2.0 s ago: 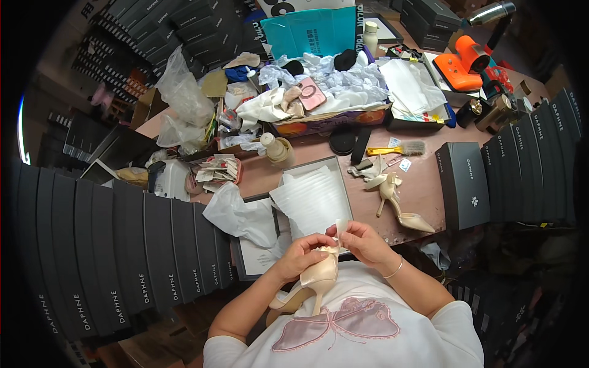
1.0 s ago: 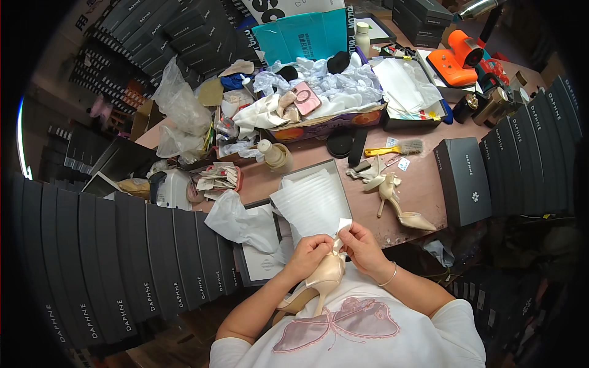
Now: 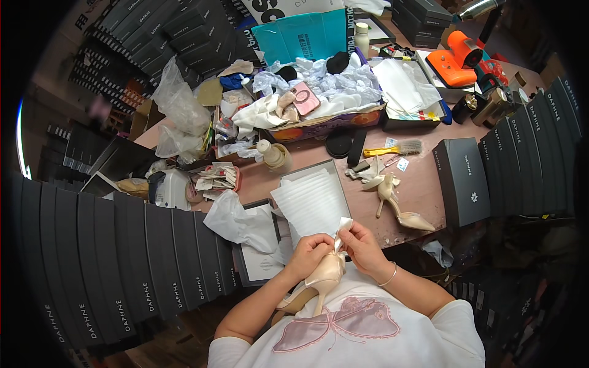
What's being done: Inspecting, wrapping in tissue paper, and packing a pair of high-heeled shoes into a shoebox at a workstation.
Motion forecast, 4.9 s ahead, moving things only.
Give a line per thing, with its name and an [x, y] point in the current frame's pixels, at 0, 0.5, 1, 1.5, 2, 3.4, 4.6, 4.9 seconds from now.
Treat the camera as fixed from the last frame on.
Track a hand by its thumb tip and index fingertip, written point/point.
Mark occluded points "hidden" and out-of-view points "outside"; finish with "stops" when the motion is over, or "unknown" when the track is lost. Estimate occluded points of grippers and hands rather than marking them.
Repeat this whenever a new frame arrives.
cream satin high-heeled shoe: [325, 273] [326, 273] [326, 273] [317, 266] [310, 265] [332, 267] [316, 269] [316, 267]
left hand: [329, 245]/[334, 250] [333, 241]/[336, 246] [331, 244]/[335, 247] [316, 242]/[325, 238] [308, 239]/[322, 236] [344, 240]/[345, 234] [324, 245]/[332, 235] [322, 240]/[327, 233]
right hand: [342, 231]/[337, 232] [340, 235]/[336, 234] [340, 234]/[336, 234] [345, 226]/[337, 231] [332, 240]/[326, 216] [358, 211]/[355, 214] [328, 233]/[326, 234] [328, 222]/[328, 224]

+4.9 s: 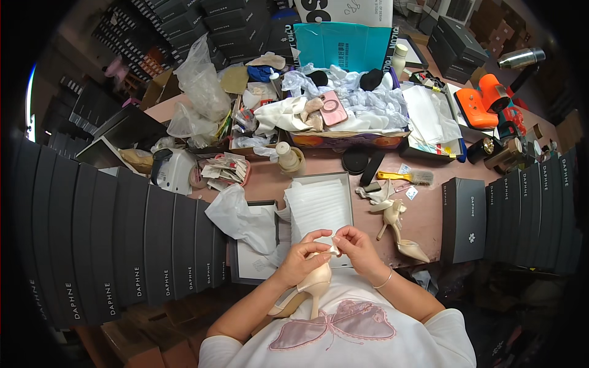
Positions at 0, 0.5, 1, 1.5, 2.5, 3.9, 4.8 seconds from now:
cream satin high-heeled shoe: [316, 280] [318, 279] [320, 278] [326, 271] [322, 253] [327, 256] [328, 257]
pink phone with ring holder: [332, 108] [332, 108] [332, 108] [332, 108] [325, 113] [275, 130] [275, 130]
bunch of pale blue-white rags: [355, 96] [355, 96] [355, 96] [355, 96] [355, 96] [346, 90] [340, 90]
left hand: [327, 255]/[332, 249] [336, 255]/[335, 255] [333, 252]/[335, 247] [339, 244]/[345, 243] [331, 232]/[337, 237] [336, 236]/[340, 241] [337, 237]/[340, 242]
right hand: [335, 239]/[334, 240] [340, 227]/[341, 229] [334, 234]/[334, 234] [365, 193]/[362, 188] [323, 127]/[327, 101] [327, 112]/[330, 95] [345, 103]/[347, 91]

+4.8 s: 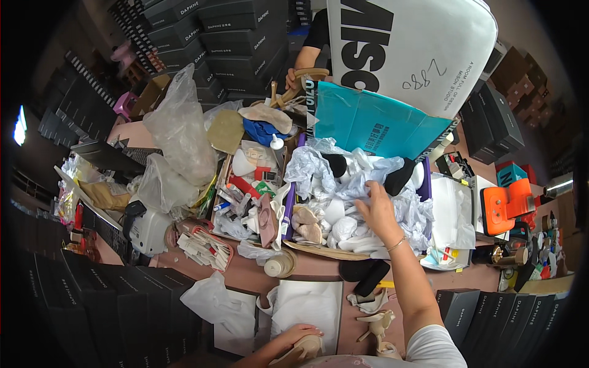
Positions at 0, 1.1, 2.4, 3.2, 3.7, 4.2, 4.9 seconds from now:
cream satin high-heeled shoe: [306, 348] [307, 348] [307, 349] [307, 349] [306, 350] [310, 349] [306, 362]
bunch of pale blue-white rags: [357, 178] [356, 174] [354, 162] [350, 163] [351, 171] [349, 164] [346, 179]
left hand: [317, 330]/[320, 334] [320, 331]/[323, 334] [319, 331]/[321, 335] [318, 332]/[321, 335] [317, 332]/[321, 335] [321, 332]/[325, 334] [314, 342]/[318, 343]
right hand: [360, 203]/[367, 188] [340, 219]/[338, 204] [356, 196]/[352, 186] [353, 191]/[362, 167] [344, 213]/[343, 213] [344, 206]/[344, 206] [388, 197]/[388, 202]

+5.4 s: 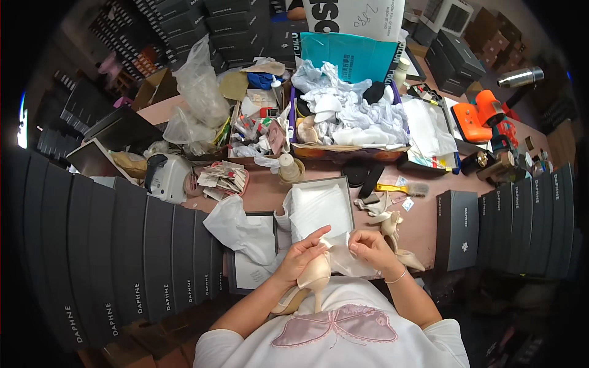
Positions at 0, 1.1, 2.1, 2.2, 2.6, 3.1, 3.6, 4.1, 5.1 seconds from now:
cream satin high-heeled shoe: [314, 274] [315, 282] [319, 286] [316, 285] [315, 281] [315, 277] [306, 272] [307, 273] [294, 308]
small white wiping cloth: [348, 260] [353, 262] [354, 270] [351, 269] [362, 274] [348, 246] [287, 165] [292, 163] [345, 260]
left hand: [322, 245]/[331, 237] [325, 257]/[332, 256] [333, 264]/[342, 254] [328, 261]/[337, 253] [324, 254]/[332, 249] [323, 251]/[331, 247] [310, 244]/[316, 237] [311, 246]/[318, 239] [319, 301]/[328, 299]
right hand: [351, 250]/[352, 250] [338, 247]/[332, 246] [329, 252]/[329, 251] [329, 254]/[331, 249] [349, 301]/[348, 293] [346, 226]/[342, 224] [294, 159]/[294, 156] [294, 172]/[292, 159] [338, 250]/[336, 249]

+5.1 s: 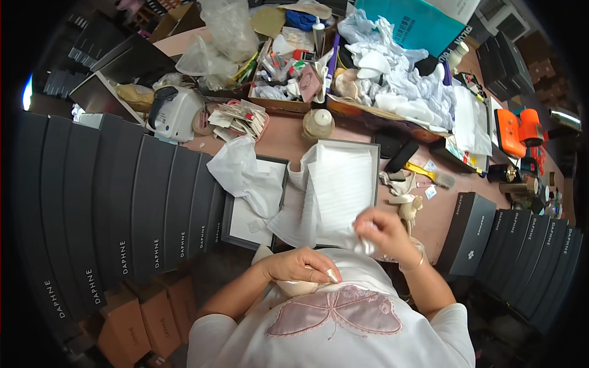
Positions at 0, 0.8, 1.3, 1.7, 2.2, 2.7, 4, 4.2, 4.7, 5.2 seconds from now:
cream satin high-heeled shoe: [296, 286] [301, 298] [303, 298] stops
small white wiping cloth: [364, 242] [358, 284] [358, 284] [360, 284] [359, 282] [360, 269] [364, 273] [359, 280] [364, 260] [362, 265]
left hand: [325, 283]/[335, 282] [334, 295]/[331, 296] [335, 295]/[335, 296] [338, 292]/[336, 296] [340, 291]/[336, 296] stops
right hand: [359, 229]/[356, 227] [349, 290]/[349, 284] [346, 289]/[348, 282] [351, 287]/[353, 281] [347, 288]/[350, 281] [354, 280]/[358, 275] [353, 275]/[358, 269] [346, 284]/[350, 277] [354, 280]/[358, 274] [349, 278]/[354, 274]

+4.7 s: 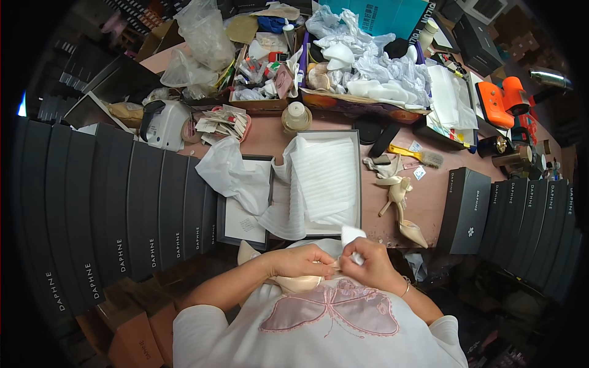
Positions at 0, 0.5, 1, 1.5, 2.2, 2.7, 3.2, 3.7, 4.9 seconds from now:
cream satin high-heeled shoe: [296, 282] [296, 282] [296, 281] [297, 280] [297, 284] [295, 283] [296, 285] [296, 280] [288, 204]
small white wiping cloth: [352, 241] [350, 246] [348, 257] [360, 244] [365, 242] [349, 243] [350, 263] [358, 236] [259, 103]
left hand: [332, 275]/[329, 280] [333, 272]/[329, 279] [332, 271]/[332, 275] [333, 272]/[338, 272] [334, 276]/[344, 272] [332, 274]/[334, 277] [333, 275]/[333, 278] [333, 272]/[342, 265] [266, 187]/[256, 166]
right hand: [344, 263]/[348, 256] [338, 260]/[343, 256] [337, 260]/[339, 255] [348, 248]/[350, 244] [351, 248]/[353, 246] [345, 255]/[346, 250] [338, 268]/[341, 261] [348, 237]/[351, 231] [300, 235]/[300, 183]

